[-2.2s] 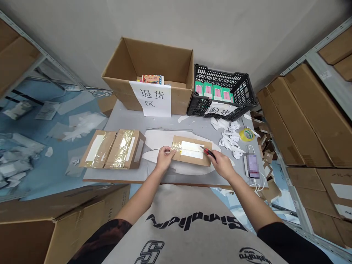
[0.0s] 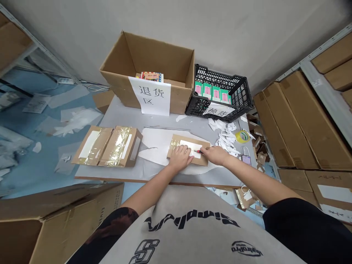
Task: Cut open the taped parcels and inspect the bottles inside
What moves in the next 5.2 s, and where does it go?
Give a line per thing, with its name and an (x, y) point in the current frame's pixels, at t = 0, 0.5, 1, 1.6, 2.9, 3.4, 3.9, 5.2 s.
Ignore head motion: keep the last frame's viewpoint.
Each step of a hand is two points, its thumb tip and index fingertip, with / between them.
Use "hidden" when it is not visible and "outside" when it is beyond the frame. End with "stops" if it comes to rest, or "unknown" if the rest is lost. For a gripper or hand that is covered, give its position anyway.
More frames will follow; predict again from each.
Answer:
small cardboard parcel with white label: (189, 150) (190, 150) (191, 149) (191, 150) (190, 153) (191, 153) (191, 158) (188, 156)
red and black utility knife: (201, 151) (209, 152) (223, 153) (211, 164) (211, 164) (211, 164) (211, 164) hidden
left hand: (190, 156)/(191, 151) (191, 156)/(192, 152) (189, 156)/(192, 152) (195, 157)/(192, 151) (193, 157)/(193, 153) (185, 171)/(188, 169) (183, 159)/(184, 154) (177, 160)/(181, 155)
right hand: (204, 154)/(203, 152) (218, 155)/(212, 154) (223, 157)/(223, 155) (208, 149)/(209, 142) (201, 149)/(196, 143) (203, 140)/(204, 132) (197, 147)/(198, 141) (196, 162)/(198, 149)

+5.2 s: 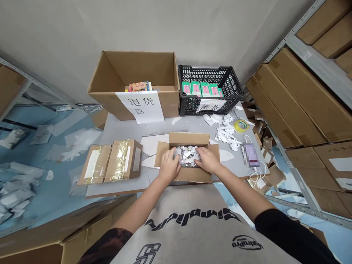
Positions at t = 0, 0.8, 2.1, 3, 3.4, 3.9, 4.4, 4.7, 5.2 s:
green and pink product box: hidden hidden (185, 157) (199, 154) (197, 148) (185, 148) (174, 140) (168, 139) (162, 142)
crumpled plastic and paper packing: (188, 155) (187, 155) (177, 153) (183, 152) (183, 155) (175, 128) stops
white paper strip: hidden hidden hidden (195, 165) (195, 165) (186, 174) (194, 159) hidden hidden
left hand: (178, 163)/(180, 157) (184, 159)/(189, 151) (177, 154)/(183, 151) (177, 154)/(181, 152) (183, 163)/(182, 143) (175, 149)/(180, 138) (162, 141)/(164, 132) (159, 142)/(157, 132) (156, 146)/(150, 134)
right hand: (197, 161)/(197, 148) (192, 157)/(190, 147) (195, 164)/(190, 152) (211, 164)/(206, 148) (208, 160)/(204, 141) (196, 162)/(192, 159) (206, 154)/(199, 140) (204, 153)/(199, 151) (201, 152)/(198, 151)

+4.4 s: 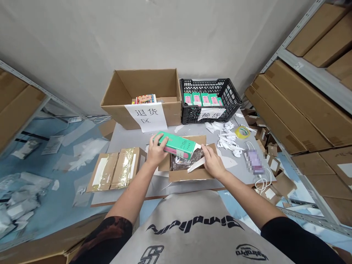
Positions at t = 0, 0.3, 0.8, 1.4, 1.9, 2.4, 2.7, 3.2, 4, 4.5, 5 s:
small cardboard parcel with white label: (188, 160) (188, 160) (188, 160) (190, 159) (177, 132) stops
green and pink product box: (177, 146) (172, 145) (166, 148) (155, 145) (154, 148) (185, 147) (196, 149) (196, 157) (196, 169) (198, 167) (199, 166)
left hand: (166, 148)/(168, 139) (163, 149)/(161, 139) (160, 152)/(155, 141) (149, 152)/(141, 140) (152, 157)/(142, 144) (172, 150)/(179, 141) (187, 157)/(188, 141) (197, 164)/(191, 147) (196, 179)/(189, 160) (202, 176)/(198, 156) (201, 174)/(197, 154)
right hand: (208, 159)/(201, 146) (207, 158)/(201, 156) (204, 158)/(201, 157) (196, 174)/(198, 168) (190, 142)/(195, 140) (206, 148)/(204, 141) (210, 149)/(208, 144) (205, 157)/(198, 158) (198, 178)/(195, 161) (203, 172)/(196, 163) (203, 174)/(196, 164)

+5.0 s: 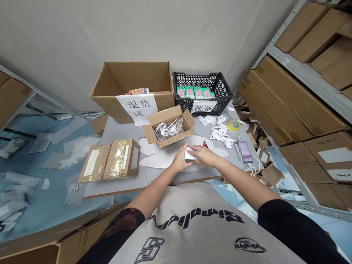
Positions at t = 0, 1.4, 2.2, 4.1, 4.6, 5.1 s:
green and pink product box: (190, 155) (186, 146) (191, 149) (180, 156) (182, 158) (181, 154)
left hand: (193, 163)/(189, 144) (191, 161)/(185, 145) (191, 163)/(187, 147) (186, 170)/(183, 153) (186, 172)/(184, 156) (185, 168)/(184, 151)
right hand: (195, 162)/(187, 153) (193, 145)/(185, 138) (193, 128)/(188, 127) unknown

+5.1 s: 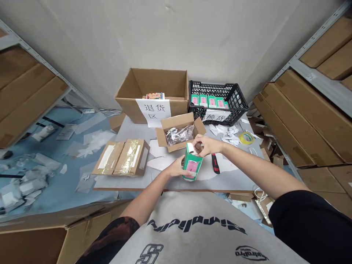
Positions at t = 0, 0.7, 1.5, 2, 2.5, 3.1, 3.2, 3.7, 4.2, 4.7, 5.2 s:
light blue bottle: (197, 149) (206, 137) (196, 143) (193, 144) (193, 141) (193, 140) (193, 142) (193, 143) (196, 145) (197, 150) (200, 146)
left hand: (192, 176)/(192, 158) (192, 169)/(187, 156) (183, 159)/(180, 158) (196, 149)/(192, 138) (196, 150)/(190, 138) (191, 150)/(191, 142) (192, 152)/(192, 143) (196, 156)/(189, 147) (197, 162)/(190, 150) (200, 161)/(193, 146) (201, 159)/(193, 146)
right hand: (199, 156)/(194, 149) (210, 123)/(212, 112) (200, 128)/(206, 124) (189, 137)/(200, 127) (188, 138)/(193, 127) (195, 139)/(198, 130) (196, 138)/(197, 130) (193, 144)/(197, 129) (197, 146)/(198, 136) (196, 148)/(205, 133) (195, 148)/(202, 133)

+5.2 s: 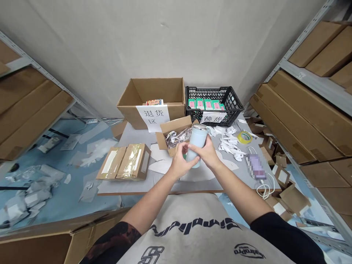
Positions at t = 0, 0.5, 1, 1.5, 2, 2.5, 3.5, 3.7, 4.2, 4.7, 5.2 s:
light blue bottle: (196, 145) (197, 144) (206, 136) (202, 147) (201, 152) (195, 161) (194, 160) hidden hidden hidden hidden
left hand: (197, 157)/(190, 146) (199, 159)/(191, 145) (198, 161)/(192, 147) (190, 164)/(188, 157) (186, 162)/(185, 156) (194, 169)/(189, 158) (192, 167)/(188, 155) (192, 168)/(193, 163) (195, 170)/(189, 151) (194, 169)/(192, 162) (192, 169)/(193, 158)
right hand: (191, 146)/(198, 133) (196, 144)/(200, 134) (206, 137)/(214, 124) (206, 143)/(214, 132) (197, 159)/(201, 141) (195, 167)/(193, 155) (198, 162)/(199, 151) (200, 160)/(200, 154) (199, 150)/(200, 146) (197, 152)/(196, 151) (198, 166)/(194, 163)

